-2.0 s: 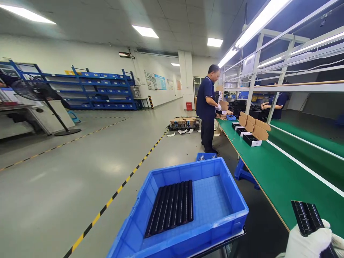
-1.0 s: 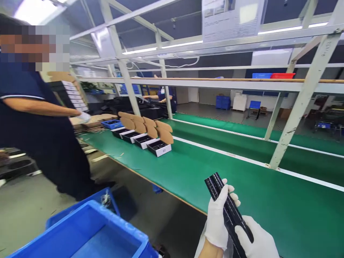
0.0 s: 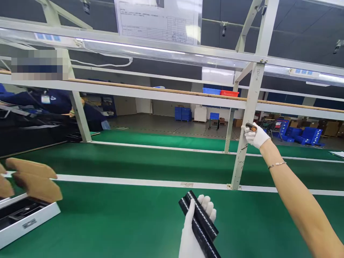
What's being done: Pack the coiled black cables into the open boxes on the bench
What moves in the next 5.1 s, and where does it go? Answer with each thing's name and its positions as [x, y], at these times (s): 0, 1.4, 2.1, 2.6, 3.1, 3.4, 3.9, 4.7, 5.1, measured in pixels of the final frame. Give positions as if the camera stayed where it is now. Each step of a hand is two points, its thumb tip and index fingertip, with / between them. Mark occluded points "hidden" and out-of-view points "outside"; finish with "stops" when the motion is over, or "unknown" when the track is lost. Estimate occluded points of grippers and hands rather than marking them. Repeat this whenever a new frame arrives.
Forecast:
bunch of black stacked-cap rods: [200, 224] [202, 222] [203, 245] [203, 233] [206, 228] [183, 217] [208, 216] [223, 219] [225, 224]
black cylinder with orange end: hidden hidden [248, 183] [248, 146] stops
black cylinder with orange end: hidden hidden hidden hidden hidden [252, 220] [246, 154] stops
left hand: [198, 201]/[201, 196] [198, 201]/[204, 198] [194, 205]/[205, 213] [183, 195]/[194, 204] [189, 201]/[202, 214] [172, 199]/[181, 207] [201, 197]/[212, 201] [213, 208]/[225, 199] [214, 210]/[229, 205]

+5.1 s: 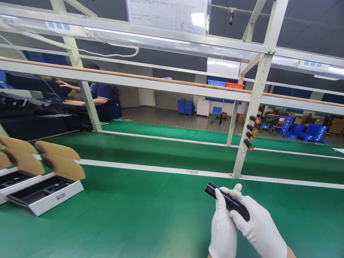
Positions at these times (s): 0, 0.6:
bunch of black stacked-cap rods: [227, 201] [201, 190]
left hand: [218, 190]/[231, 187] [198, 186]/[206, 187]
right hand: [234, 214]/[227, 194] [260, 189]/[254, 184]

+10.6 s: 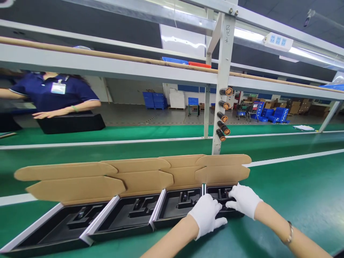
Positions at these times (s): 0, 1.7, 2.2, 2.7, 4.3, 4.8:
coiled black cable with plug: [221, 201] [239, 187] stops
coiled black cable with plug: hidden hidden outside hidden [216, 229] [187, 232]
right hand: [228, 208]/[230, 203] outside outside [230, 158]/[235, 159] [223, 224]/[215, 206] [216, 187]/[211, 180]

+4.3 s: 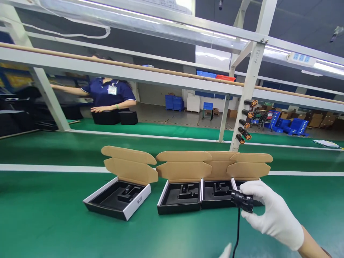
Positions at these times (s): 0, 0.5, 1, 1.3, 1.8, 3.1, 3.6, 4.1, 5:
coiled black cable with plug: [240, 211] [206, 220] [217, 198] [222, 184] [223, 192] [248, 186] stops
coiled black cable with plug: hidden hidden hidden hidden hidden hidden hidden outside [224, 198]
open cardboard box with black tray: [124, 186] [124, 186] [124, 186] [124, 186] [124, 186] hidden [184, 178] stops
right hand: [246, 209]/[240, 193] [232, 186]/[227, 180] [216, 207]/[212, 188] [227, 186]/[222, 172] [225, 198]/[229, 193] [297, 214]/[297, 211] outside outside [241, 142]/[245, 141]

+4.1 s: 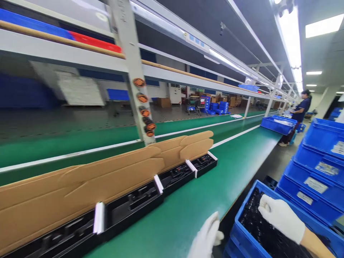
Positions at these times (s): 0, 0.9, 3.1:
coiled black cable with plug: [264, 211] [132, 218] [113, 232]
right hand: [261, 208]/[263, 214] [148, 137]/[157, 134] [93, 246]/[83, 226]

